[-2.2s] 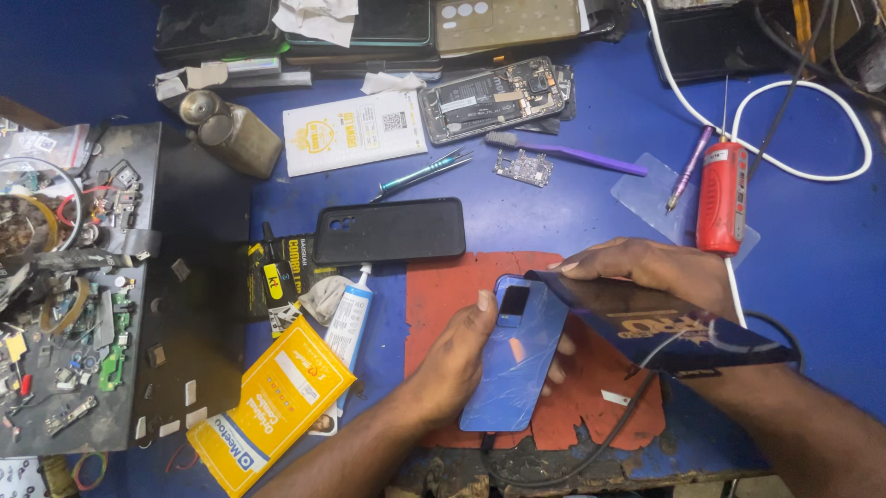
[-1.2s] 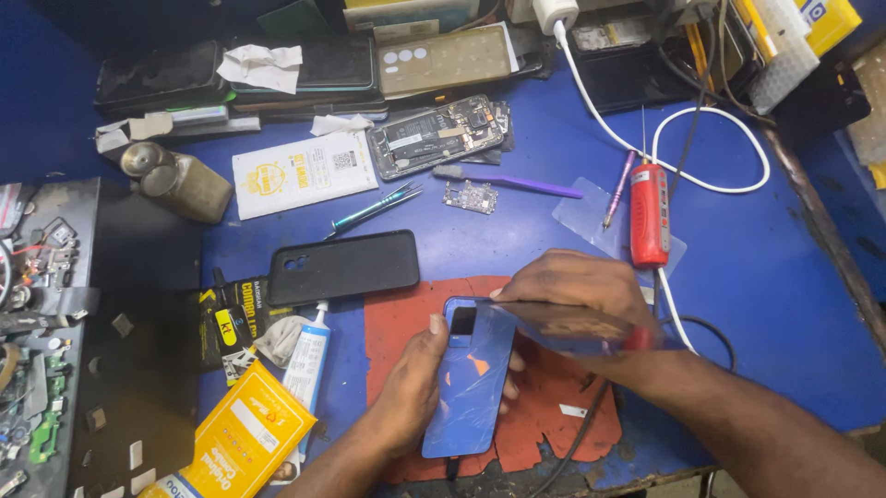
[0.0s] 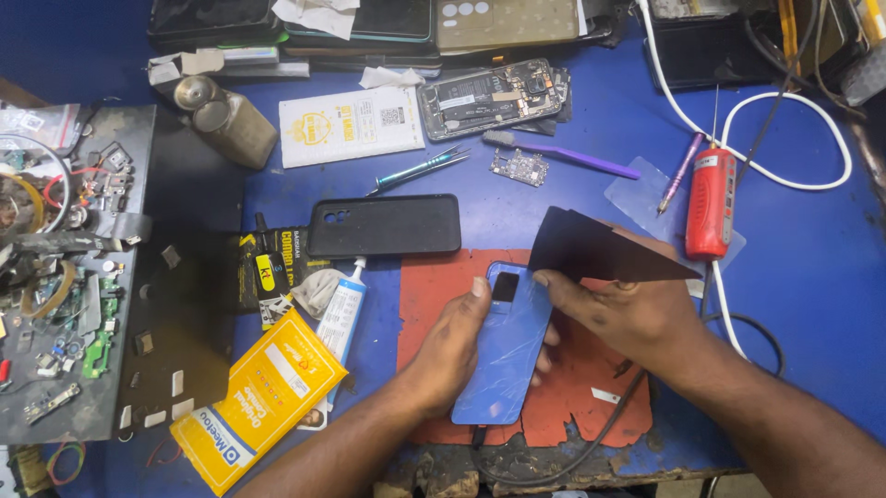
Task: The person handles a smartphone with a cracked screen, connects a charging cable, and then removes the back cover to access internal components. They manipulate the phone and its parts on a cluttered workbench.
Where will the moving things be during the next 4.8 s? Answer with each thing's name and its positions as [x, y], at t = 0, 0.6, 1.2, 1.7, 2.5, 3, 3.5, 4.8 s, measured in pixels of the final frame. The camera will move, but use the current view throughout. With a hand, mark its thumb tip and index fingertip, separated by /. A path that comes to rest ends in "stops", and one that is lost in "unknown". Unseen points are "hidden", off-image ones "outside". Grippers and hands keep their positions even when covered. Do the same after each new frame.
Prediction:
thin black plastic sheet: [606, 250] [614, 245] [600, 237] [603, 227] [607, 242] [594, 249] [561, 249] [623, 231]
right hand: [544, 283]/[545, 265] [543, 279]/[550, 266] [545, 279]/[545, 275] [549, 279]/[557, 257] [552, 285]/[555, 270] [540, 283]/[543, 263] [530, 288]/[538, 270] [565, 282]/[571, 261]

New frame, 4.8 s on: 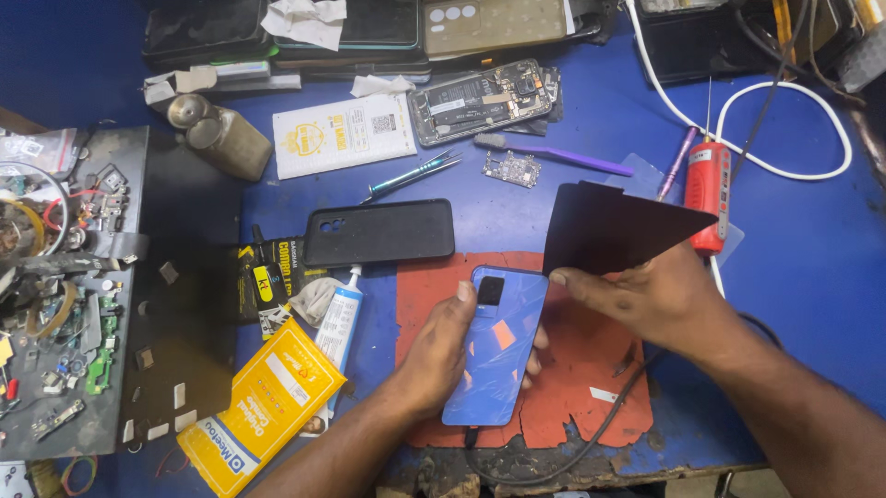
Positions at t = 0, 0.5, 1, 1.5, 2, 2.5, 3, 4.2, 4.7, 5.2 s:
blue smartphone: [496, 347] [500, 352] [504, 352] [510, 355] [502, 350] [505, 353] [511, 356] [519, 357] stops
thin black plastic sheet: [617, 228] [613, 239] [618, 244] [617, 217] [629, 219] [638, 225] [640, 247] [596, 231] [619, 187] [621, 186]
left hand: [462, 282]/[532, 318] [474, 287]/[535, 339] [480, 290]/[540, 340] [483, 288]/[545, 324] [472, 286]/[538, 320] [476, 290]/[541, 323] [487, 297]/[548, 335] [495, 293]/[552, 353] [553, 346]/[554, 329] [555, 348]/[557, 335]
right hand: [562, 281]/[567, 260] [551, 282]/[556, 273] [546, 284]/[550, 270] [560, 288]/[567, 268] [562, 282]/[569, 261] [557, 281]/[562, 273] [545, 288]/[547, 276] [531, 282]/[531, 270] [547, 278]/[554, 263] [553, 283]/[558, 265]

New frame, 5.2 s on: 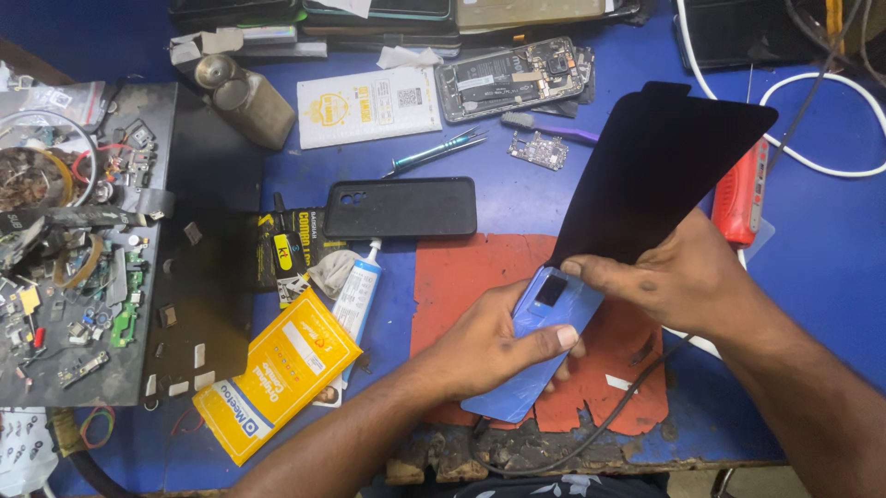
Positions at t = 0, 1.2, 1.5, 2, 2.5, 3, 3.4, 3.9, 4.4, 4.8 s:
blue smartphone: [537, 339] [527, 341] [524, 343] [487, 310] [517, 326] [522, 330] [521, 331] [524, 333] [519, 333] [518, 338]
thin black plastic sheet: [651, 173] [661, 190] [656, 191] [614, 230] [734, 249] [684, 273] [697, 294] [686, 255] [676, 181] [655, 205]
left hand: [570, 334]/[572, 322] [559, 335]/[564, 316] [558, 337]/[560, 319] [511, 291]/[520, 281] [538, 326]/[549, 299] [547, 333]/[564, 293] [552, 334]/[563, 298] [553, 334]/[561, 307] [538, 314]/[554, 304] [541, 317]/[556, 309]
right hand: [573, 269]/[579, 251] [585, 282]/[589, 262] [592, 287]/[592, 267] [597, 297]/[598, 279] [600, 274]/[605, 252] [591, 271]/[598, 251] [582, 273]/[590, 254] [594, 277]/[587, 259] [590, 282]/[591, 265] [590, 305]/[567, 266]

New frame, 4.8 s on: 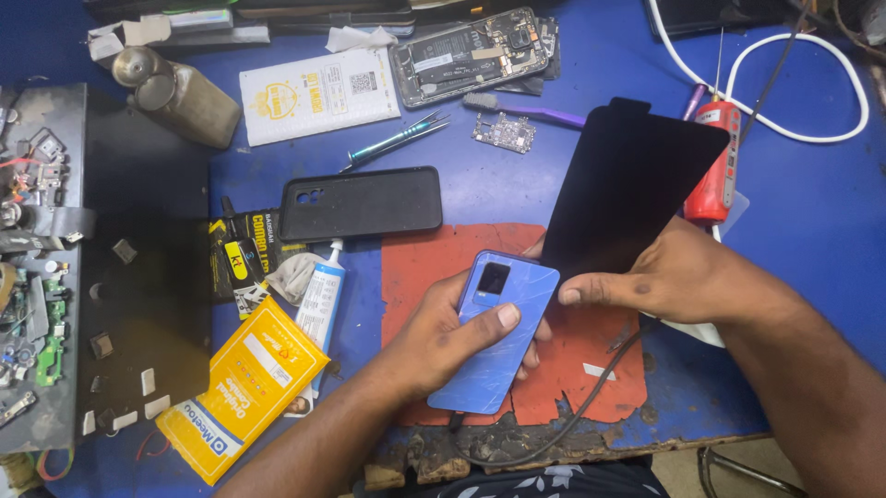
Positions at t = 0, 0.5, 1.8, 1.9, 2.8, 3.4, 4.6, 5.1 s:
blue smartphone: [494, 332] [484, 322] [466, 285] [464, 282] [448, 274] [442, 273] [425, 254] [425, 251]
thin black plastic sheet: [627, 187] [580, 224] [546, 245] [545, 248] [552, 248] [555, 250] [511, 246] [504, 239]
black charging cable: [612, 364] [612, 364] [601, 380] [599, 381] [594, 387] [592, 387] [683, 279] [679, 274]
left hand: [515, 311]/[532, 299] [502, 297]/[515, 283] [413, 221]/[474, 221] [407, 221]/[468, 212] [376, 216]/[438, 178] [368, 212]/[433, 173] [346, 237]/[384, 180] [346, 231]/[377, 162]
right hand: [565, 294]/[541, 254] [548, 320]/[519, 274] [522, 339]/[506, 301] [523, 342]/[509, 305] [516, 337]/[488, 254] [520, 339]/[493, 285] [497, 339]/[482, 280] [511, 320]/[493, 245]

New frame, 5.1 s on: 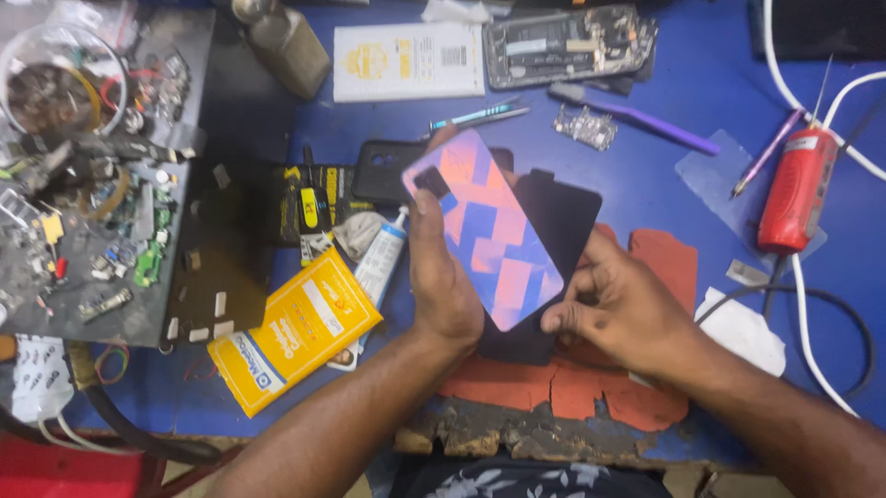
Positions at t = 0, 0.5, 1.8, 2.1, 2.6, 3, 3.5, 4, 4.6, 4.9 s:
blue smartphone: [486, 230] [515, 216] [538, 231] [561, 255] [556, 260] [562, 256] [555, 260] [590, 256] [622, 239] [637, 248]
thin black plastic sheet: [556, 235] [572, 214] [621, 231] [655, 259] [602, 299] [609, 294] [600, 307] [676, 270] [663, 293] [664, 309]
black charging cable: [761, 288] [817, 263] [801, 262] [808, 265] [804, 268] [813, 261] [811, 263] [825, 215] [827, 205] [838, 197]
left hand: [418, 194]/[452, 135] [447, 184]/[445, 136] [489, 215]/[481, 201] [481, 204]/[530, 210] [465, 201]/[505, 215] [465, 212]/[515, 220] [461, 215]/[514, 218] [542, 276]/[548, 228] [637, 290]/[691, 227] [623, 301]/[677, 246]
right hand: [550, 316]/[543, 240] [604, 259]/[604, 191] [652, 273]/[648, 245] [627, 284]/[619, 252] [574, 310]/[587, 267] [576, 304]/[593, 257] [570, 311]/[590, 263] [632, 284]/[641, 226] [627, 307]/[649, 268] [635, 318]/[659, 282]

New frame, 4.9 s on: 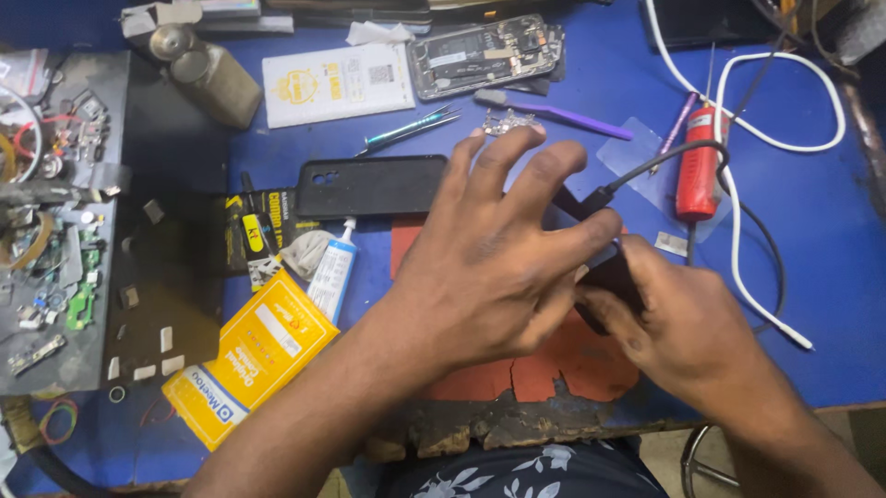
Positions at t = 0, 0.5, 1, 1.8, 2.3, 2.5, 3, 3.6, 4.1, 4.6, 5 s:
blue smartphone: [570, 228] [571, 218] [569, 217] [570, 216] [534, 201] [525, 207] [544, 215] [547, 219] [551, 223] [559, 236] [568, 237]
thin black plastic sheet: [609, 284] [609, 290] [599, 295] [595, 308] [570, 311] [561, 306] [572, 337] [576, 381] [575, 385] [584, 388] [612, 349]
black charging cable: [724, 159] [714, 148] [718, 146] [716, 150] [687, 142] [678, 144] [695, 151] [703, 152] [698, 162] stops
left hand: [567, 280]/[603, 221] [553, 270]/[609, 198] [577, 269]/[617, 199] [599, 261]/[607, 198] [575, 233]/[573, 167] [559, 230]/[556, 158] [584, 249]/[589, 183] [581, 252]/[582, 211] [579, 257]/[566, 207] [571, 255]/[552, 196] [576, 265]/[563, 203]
right hand: [586, 296]/[602, 259] [588, 311]/[606, 279] [579, 318]/[585, 258] [565, 316]/[585, 261] [556, 337]/[579, 287] [553, 343]/[574, 292] [564, 300]/[564, 268] [552, 326]/[571, 320] [545, 328]/[571, 332] [543, 325]/[550, 304] [591, 307]/[597, 294]

